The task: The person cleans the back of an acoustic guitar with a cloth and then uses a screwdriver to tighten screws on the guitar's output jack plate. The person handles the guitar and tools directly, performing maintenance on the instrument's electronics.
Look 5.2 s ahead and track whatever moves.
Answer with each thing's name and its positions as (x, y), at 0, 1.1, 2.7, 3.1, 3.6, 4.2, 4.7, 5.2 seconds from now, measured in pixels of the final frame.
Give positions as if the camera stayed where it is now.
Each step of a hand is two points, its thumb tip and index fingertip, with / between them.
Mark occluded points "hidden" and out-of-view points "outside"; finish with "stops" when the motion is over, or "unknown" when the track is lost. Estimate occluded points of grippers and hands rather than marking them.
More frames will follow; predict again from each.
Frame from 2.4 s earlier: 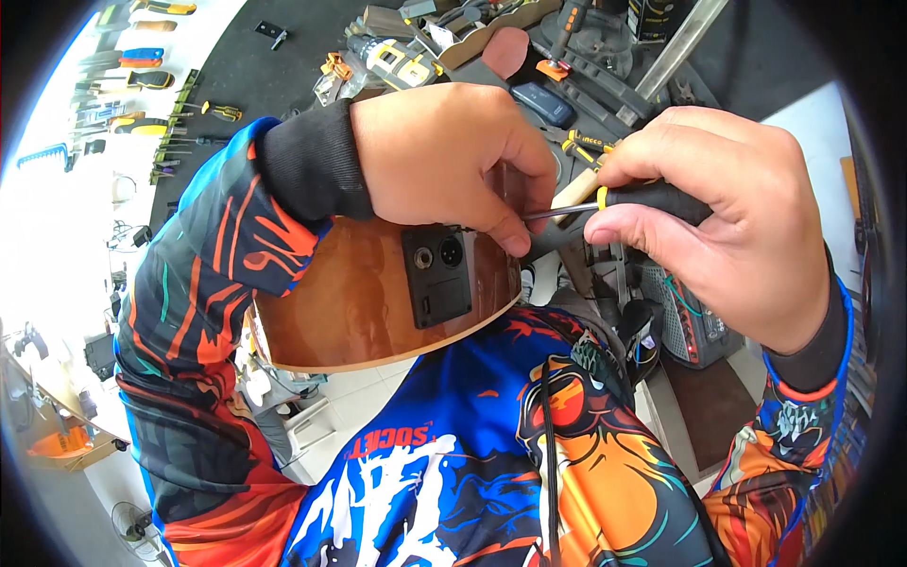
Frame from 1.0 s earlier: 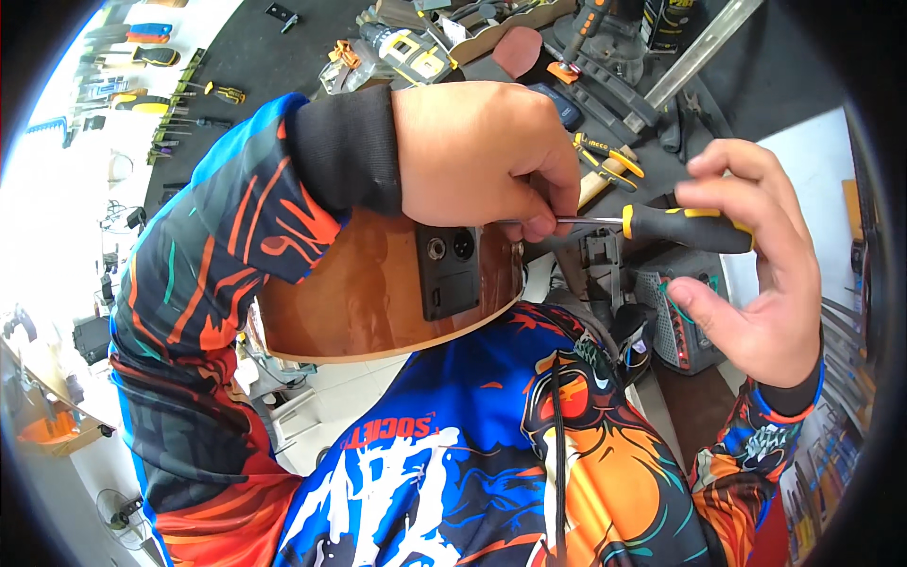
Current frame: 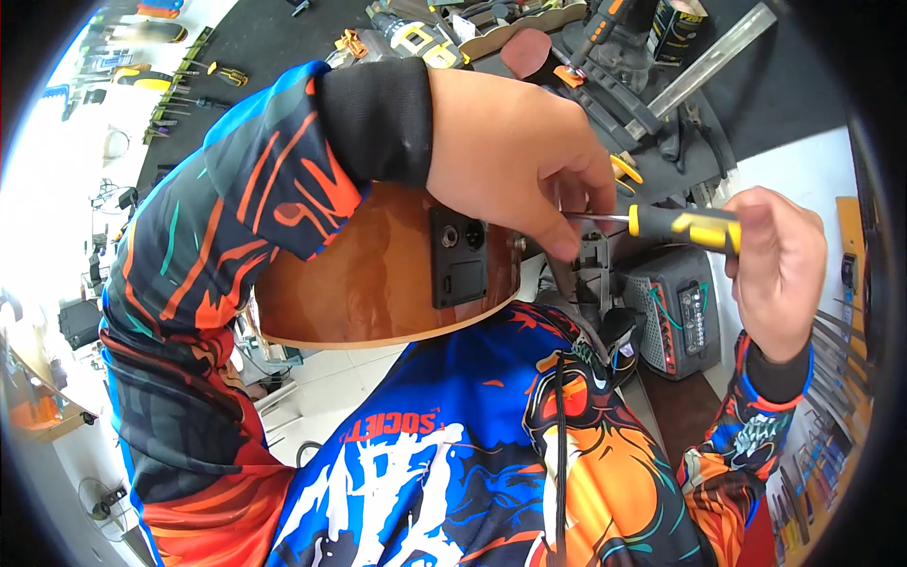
black and yellow screwdriver: (649, 221) (630, 198) (625, 214) (615, 234) (665, 249) (641, 328) (634, 412) (590, 447)
left hand: (569, 241)/(574, 227) (549, 233)/(565, 219) (537, 210)/(567, 191) (387, 284)/(384, 146) (390, 321)/(380, 200) (254, 161)/(270, 109) (349, 146)/(354, 140) (365, 140)/(379, 135)
right hand: (741, 196)/(730, 235) (703, 242)/(712, 180) (664, 225)/(678, 202) (640, 258)/(646, 214) (681, 270)/(697, 230) (641, 333)/(644, 329) (635, 417)/(634, 417) (588, 450)/(588, 451)

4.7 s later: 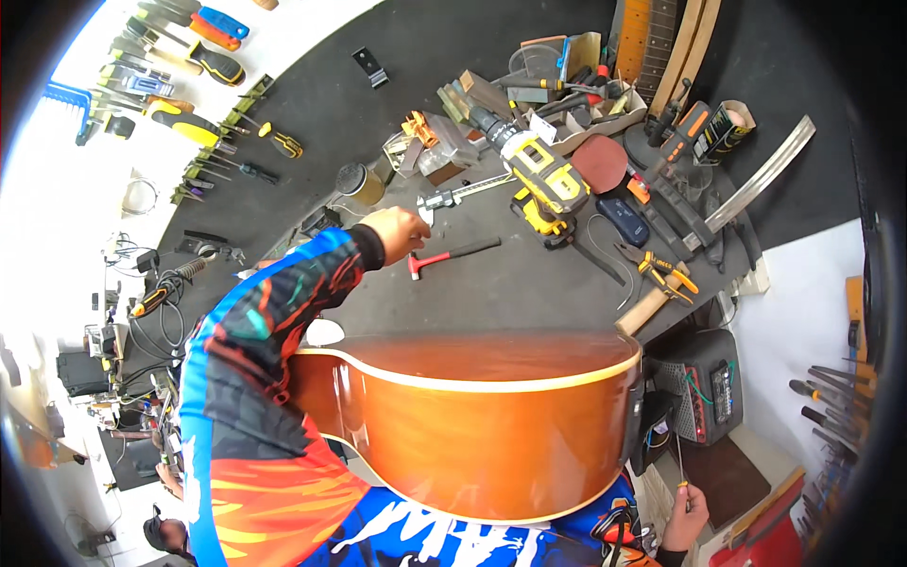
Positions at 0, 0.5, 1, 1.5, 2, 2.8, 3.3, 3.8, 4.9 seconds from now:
black and yellow screwdriver: (683, 486) (646, 522) (629, 530) (711, 543) (752, 542) (767, 535) (778, 465) (751, 454) (747, 459)
small screw: hidden hidden hidden (547, 330) (668, 531) (669, 513) (654, 445) (629, 458) hidden
left hand: (418, 244)/(422, 237) (426, 235)/(440, 231) (428, 216)/(432, 213) (518, 311)/(557, 237) (628, 527)/(754, 411) (639, 507)/(725, 432) (623, 448)/(683, 387) (582, 440)/(677, 384) (650, 469)/(656, 433)
right hand: (684, 490)/(682, 491) (645, 526)/(643, 526) (625, 533)/(629, 530) (694, 549)/(725, 535) (731, 547)/(772, 539) (759, 536)/(783, 543) (773, 478)/(802, 458) (754, 461)/(783, 443) (754, 461)/(771, 448)

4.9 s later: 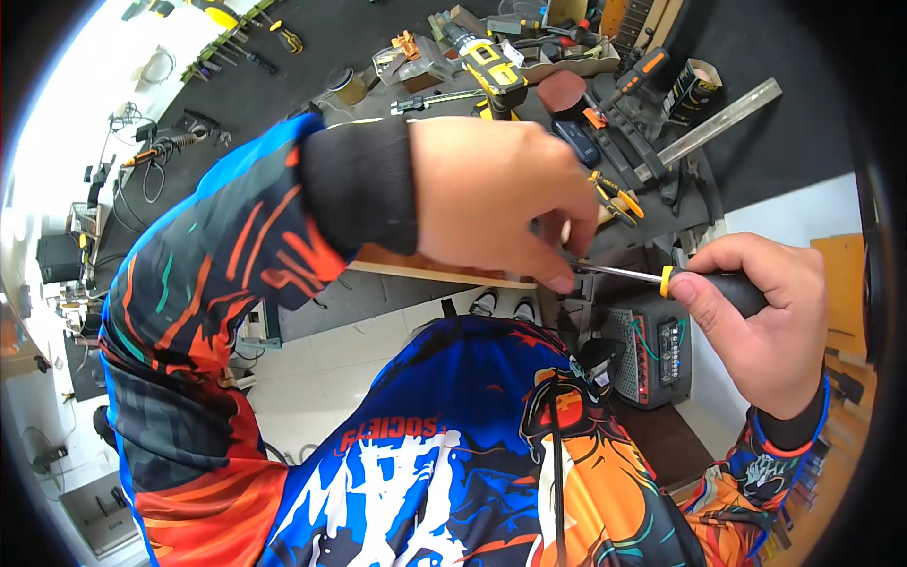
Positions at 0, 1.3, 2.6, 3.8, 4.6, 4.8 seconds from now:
black and yellow screwdriver: (672, 282) (677, 272) (665, 279) (691, 234) (675, 196) (676, 196)
left hand: (554, 277)/(562, 246) (576, 273)/(581, 258) (584, 280)/(600, 270) (540, 174)/(557, 155) (559, 190)/(571, 176) (561, 189)/(573, 177)
right hand: (681, 284)/(703, 278) (732, 302)/(737, 280) (711, 306)/(729, 279) (713, 260)/(720, 220) (702, 220)/(698, 179) (706, 218)/(699, 181)

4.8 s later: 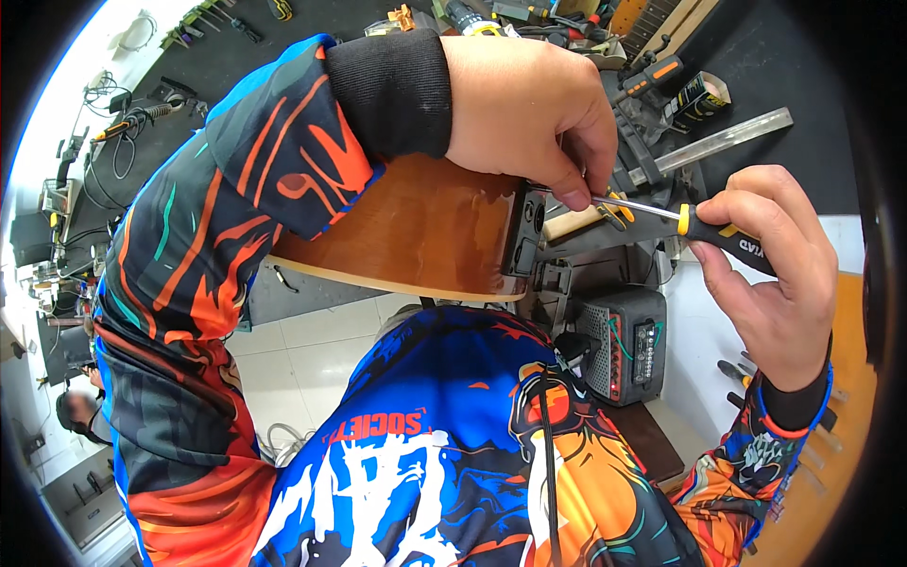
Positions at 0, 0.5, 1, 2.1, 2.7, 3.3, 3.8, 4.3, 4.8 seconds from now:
black and yellow screwdriver: (693, 223) (691, 226) (690, 227) (743, 366) (614, 472) (612, 458) (714, 452) (740, 450) (748, 417)
small screw: hidden hidden hidden hidden hidden hidden (634, 345) (662, 384) (662, 346)
left hand: (571, 197)/(583, 185) (570, 198)/(580, 184) (574, 199)/(584, 183) (349, 86)/(356, 74) (406, 123)/(402, 118) (411, 66)/(407, 62) (608, 327)/(690, 259) (627, 378)/(728, 285) (636, 343)/(708, 292)
right hand: (717, 247)/(722, 214) (714, 251)/(723, 226) (707, 248)/(721, 211) (745, 387)/(753, 374) (616, 478)/(615, 476) (607, 468)/(619, 463) (710, 478)/(745, 459) (723, 474)/(764, 463) (743, 434)/(771, 417)

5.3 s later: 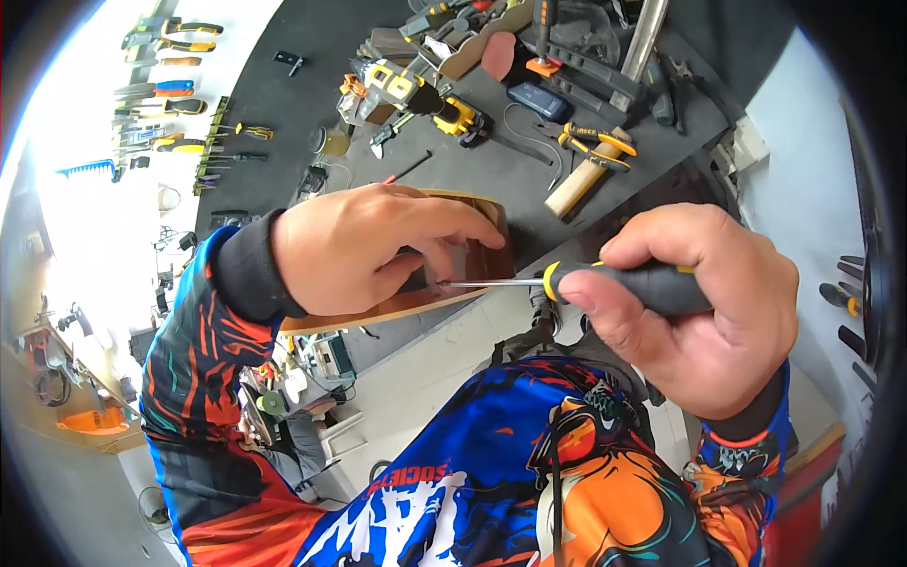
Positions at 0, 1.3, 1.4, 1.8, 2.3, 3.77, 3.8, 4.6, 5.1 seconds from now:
black and yellow screwdriver: (558, 282) (518, 278) (520, 269) (552, 258) (553, 274) (566, 254) (573, 253) (565, 243) (563, 244)
left hand: (399, 258)/(485, 234) (420, 286)/(441, 281) (437, 291)/(438, 281) (456, 278)/(460, 270) (469, 300)/(477, 271) (486, 300)/(506, 275) (489, 299)/(508, 272) (499, 295)/(510, 255) (487, 280)/(512, 270)
right hand: (567, 287)/(627, 250) (504, 308)/(593, 234) (505, 300)/(600, 222) (563, 276)/(593, 181) (585, 278)/(640, 238) (650, 220)/(668, 201) (656, 206)/(687, 217) (657, 146)/(717, 230) (629, 206)/(657, 213)

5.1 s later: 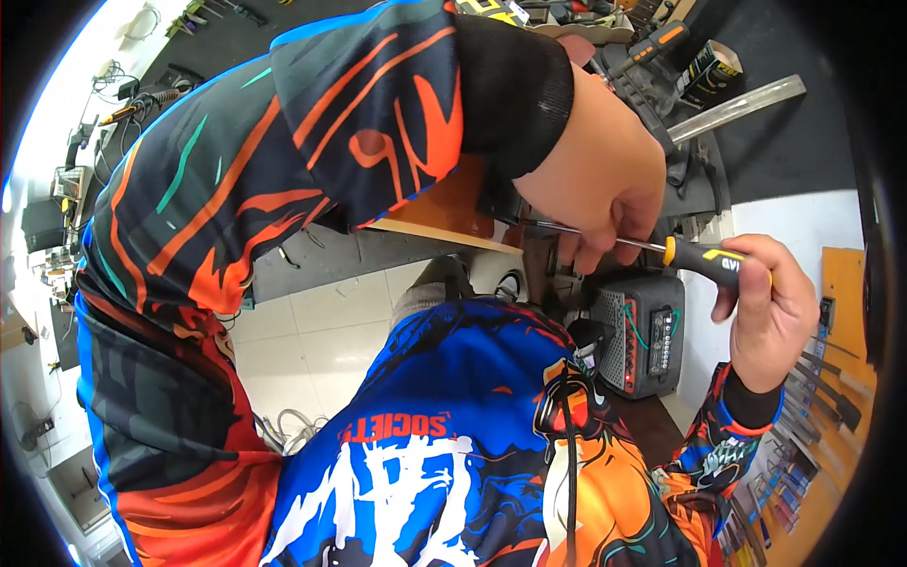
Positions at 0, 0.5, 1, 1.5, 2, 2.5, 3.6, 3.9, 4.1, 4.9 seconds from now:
black and yellow screwdriver: (682, 254) (677, 263) (669, 252) (673, 261) (658, 266) (659, 266) (715, 361) (624, 374) (615, 403) (595, 427)
left hand: (602, 252)/(603, 251) (598, 255)/(591, 250) (588, 261)/(582, 248) (582, 251)/(593, 238) (633, 249)/(648, 219) (583, 29)/outside (414, 373)/(410, 364) (454, 347)/(460, 331) (471, 339)/(489, 315) (494, 327)/(508, 298)
right hand: (756, 260)/(730, 263) (730, 292)/(742, 264) (717, 297)/(732, 256) (725, 258)/(725, 280) (665, 278)/(692, 259) (660, 286)/(687, 259) (723, 357)/(710, 363) (632, 374)/(626, 380) (617, 403)/(612, 405) (596, 431)/(594, 430)

